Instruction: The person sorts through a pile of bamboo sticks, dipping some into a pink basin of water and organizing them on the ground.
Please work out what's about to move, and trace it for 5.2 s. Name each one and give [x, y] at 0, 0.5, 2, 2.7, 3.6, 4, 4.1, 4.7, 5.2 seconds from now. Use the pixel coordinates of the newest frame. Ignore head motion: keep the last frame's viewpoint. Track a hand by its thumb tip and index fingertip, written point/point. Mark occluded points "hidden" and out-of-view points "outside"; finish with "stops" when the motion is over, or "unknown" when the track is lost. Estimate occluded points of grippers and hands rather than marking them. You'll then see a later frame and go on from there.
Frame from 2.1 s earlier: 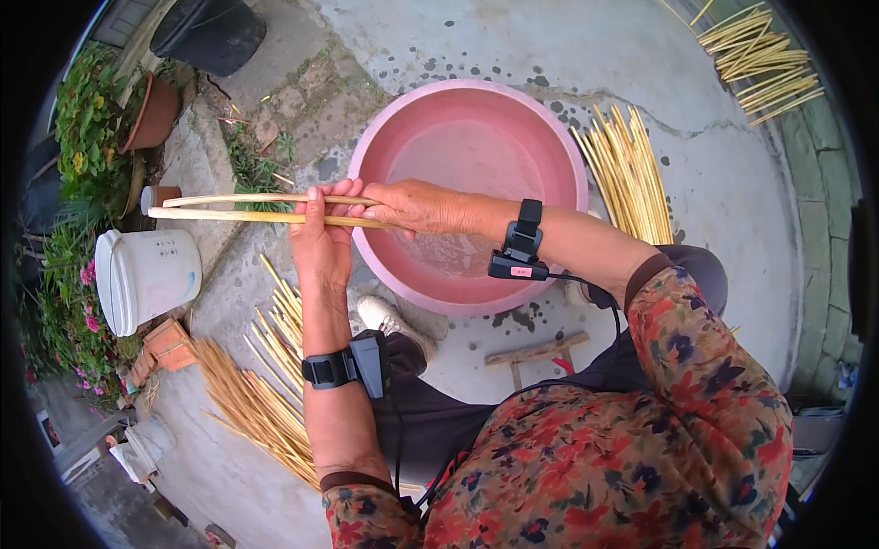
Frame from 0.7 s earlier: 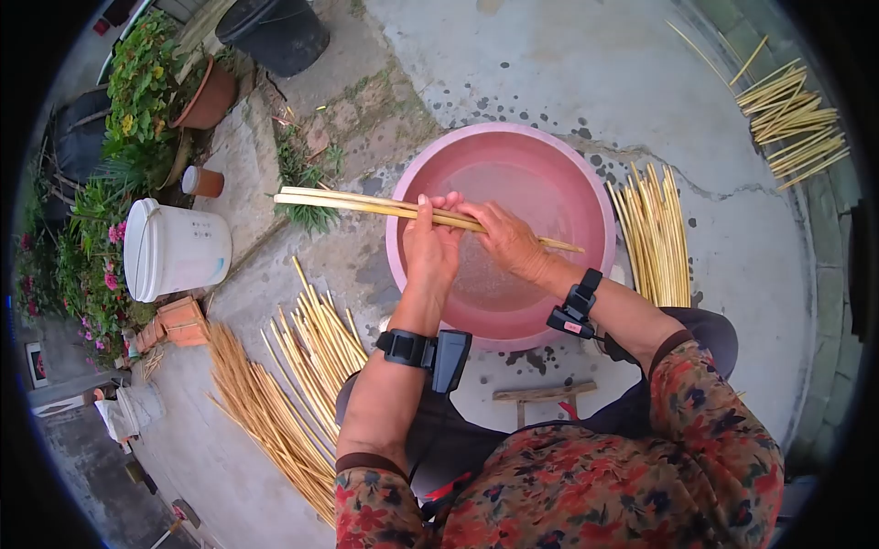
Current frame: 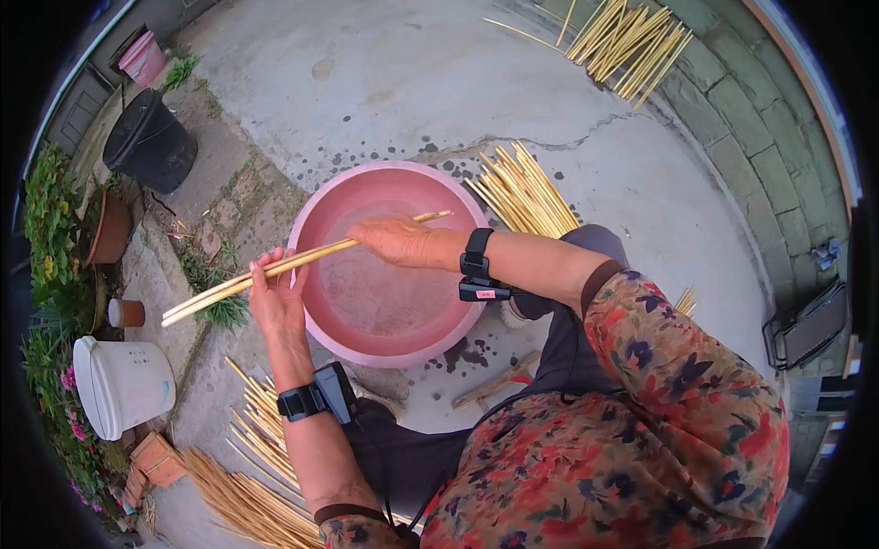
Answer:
pair of bamboo sticks: [308, 257] [375, 188] [586, 231] hidden hidden hidden hidden hidden hidden
large bundle of bamboo sticks: [527, 199] [527, 199] [527, 199] [527, 199] [528, 221] [534, 204] [557, 172] [613, 144] [613, 136]
left hand: [252, 264]/[266, 255] [322, 264]/[323, 264] [441, 262]/[431, 251] [528, 242]/[516, 243] [526, 217]/[518, 226] [538, 205]/[530, 209] [567, 177]/[554, 174] [614, 166]/[601, 140] [611, 159]/[598, 128]
right hand: [368, 243]/[363, 239] [418, 176]/[406, 171] [610, 251]/[605, 250] [585, 263]/[580, 259] [535, 228]/[537, 225] [542, 222]/[539, 207] [564, 196]/[565, 173] [601, 166]/[600, 147] [595, 157]/[592, 145]

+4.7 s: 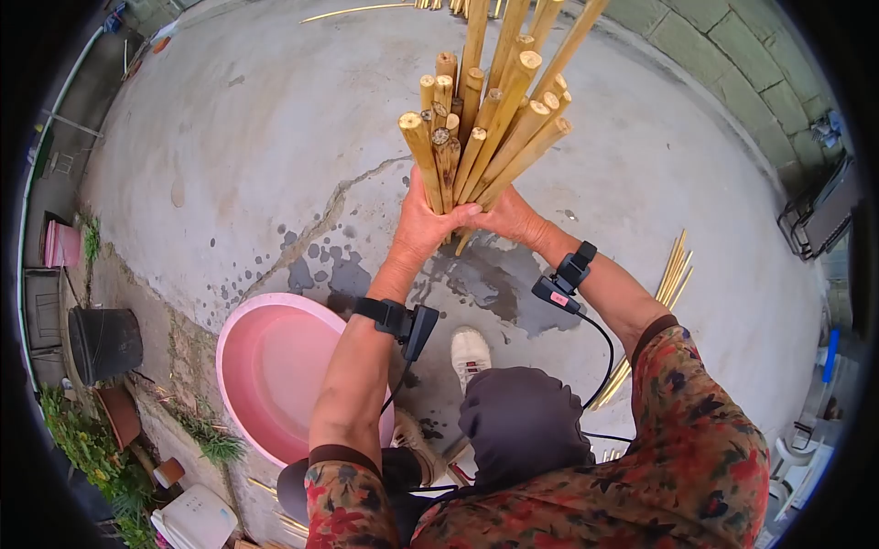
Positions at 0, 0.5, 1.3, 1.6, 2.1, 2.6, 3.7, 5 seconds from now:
large bundle of bamboo sticks: [471, 158] [470, 145] [417, 155] [382, 140] [152, 381] [339, 180] outside hidden
left hand: [478, 208]/[448, 163] [465, 203]/[434, 144] [422, 224]/[387, 172] [420, 246]/[363, 165] [516, 466]/[418, 379] [527, 348]/[465, 253] [564, 27]/[531, 9] unknown
right hand: [454, 222]/[450, 175] [441, 207]/[439, 174] [397, 233]/[394, 185] [384, 252]/[377, 158] [440, 495]/[357, 315] [455, 359]/[447, 170] [537, 22]/outside unknown

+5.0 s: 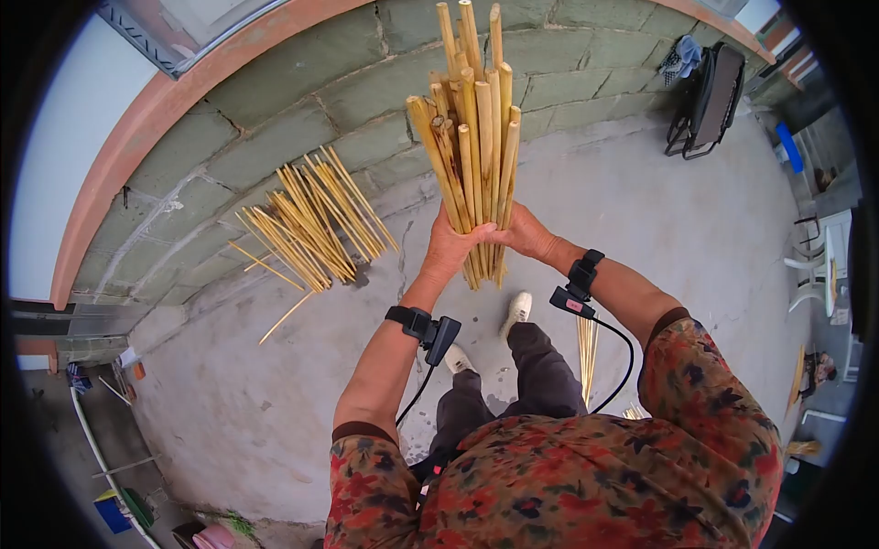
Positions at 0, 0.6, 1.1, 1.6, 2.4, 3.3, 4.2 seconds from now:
large bundle of bamboo sticks: [475, 185] [426, 152] [419, 171] stops
left hand: [492, 224]/[478, 201] [443, 178]/[431, 168] [429, 186]/[425, 181] unknown
right hand: [477, 238]/[478, 192] [434, 185]/[436, 163] [429, 195]/[430, 174] [432, 192]/[431, 174] [436, 189]/[434, 178] stops

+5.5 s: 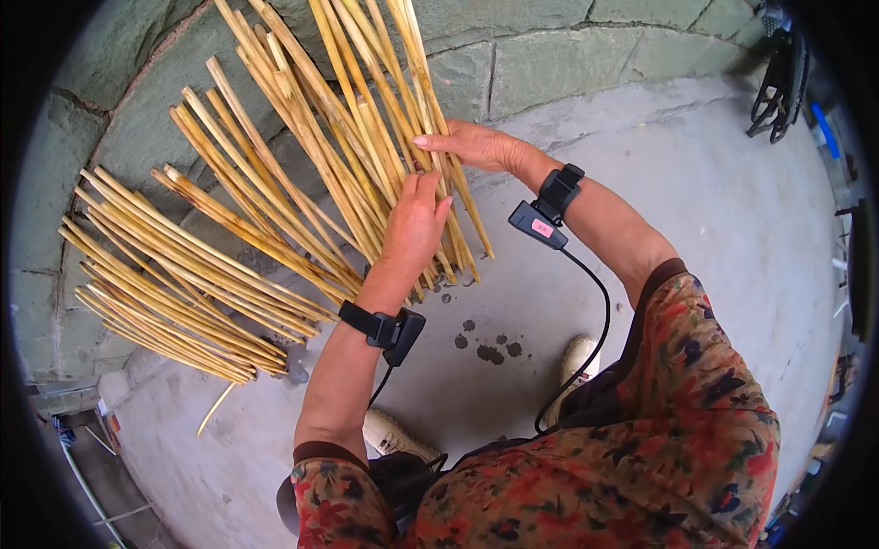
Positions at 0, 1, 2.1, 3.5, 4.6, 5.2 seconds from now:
large bundle of bamboo sticks: [354, 165] [347, 153] [344, 170] [366, 145] [368, 150] [357, 132]
left hand: [444, 204]/[436, 175] [415, 213]/[418, 197] [383, 234]/[375, 208] [432, 181]/[418, 158] [442, 146]/[431, 135] [442, 162]/[431, 152]
right hand: [414, 136]/[411, 138] [453, 145]/[453, 106] [453, 144]/[467, 97] [464, 120]/[457, 102] [454, 128]/[443, 101] [450, 124]/[439, 108]

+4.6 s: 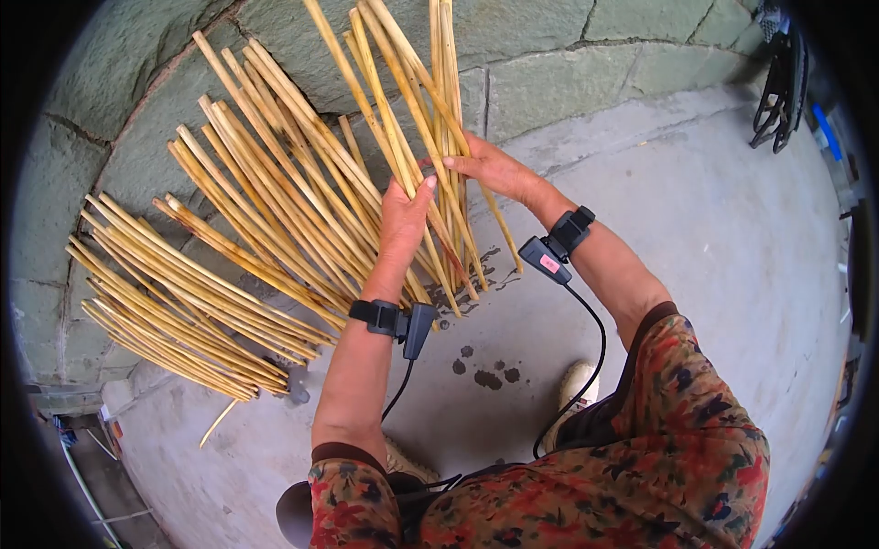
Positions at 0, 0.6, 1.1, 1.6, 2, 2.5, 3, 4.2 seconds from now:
large bundle of bamboo sticks: [360, 185] [350, 168] [349, 169] [352, 174] [347, 180] [336, 185] stops
brown-streaked bamboo stick: hidden hidden [418, 154] [417, 150] [417, 150] [421, 149] [431, 147] [486, 103]
left hand: [435, 178]/[425, 166] [435, 194]/[425, 183] [431, 192]/[423, 179] [407, 190]/[402, 175] [406, 200]/[386, 175] [419, 214]/[418, 183] [417, 216]/[418, 186] [422, 253]/[431, 234]
right hand: [445, 161]/[435, 132] [442, 157]/[432, 139] [447, 155]/[439, 138] [461, 149]/[463, 118] [468, 139]/[483, 102] [437, 184]/[449, 167] [448, 177]/[459, 167] [490, 128]/[497, 127]

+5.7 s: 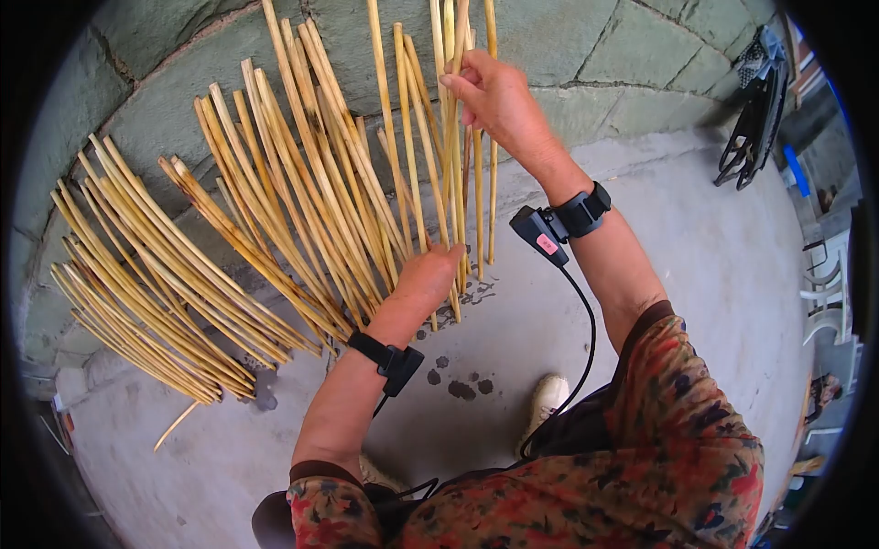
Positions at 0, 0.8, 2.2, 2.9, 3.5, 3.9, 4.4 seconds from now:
thin yellow bamboo stick: [453, 144] [457, 137] [465, 146] [403, 177] [338, 261] [325, 308] [307, 222]
left hand: [446, 268]/[455, 253] [445, 260]/[449, 251] [366, 369]/[370, 369] [360, 349]/[362, 322] [230, 326]/[250, 311] [264, 336]/[278, 325] [315, 340]/[316, 312]
right hand: [449, 81]/[462, 89] [435, 99]/[454, 92] [472, 74]/[480, 79] [492, 77]/[461, 69] [424, 209]/[396, 215] [401, 306]/[385, 286] [406, 294]/[413, 283]

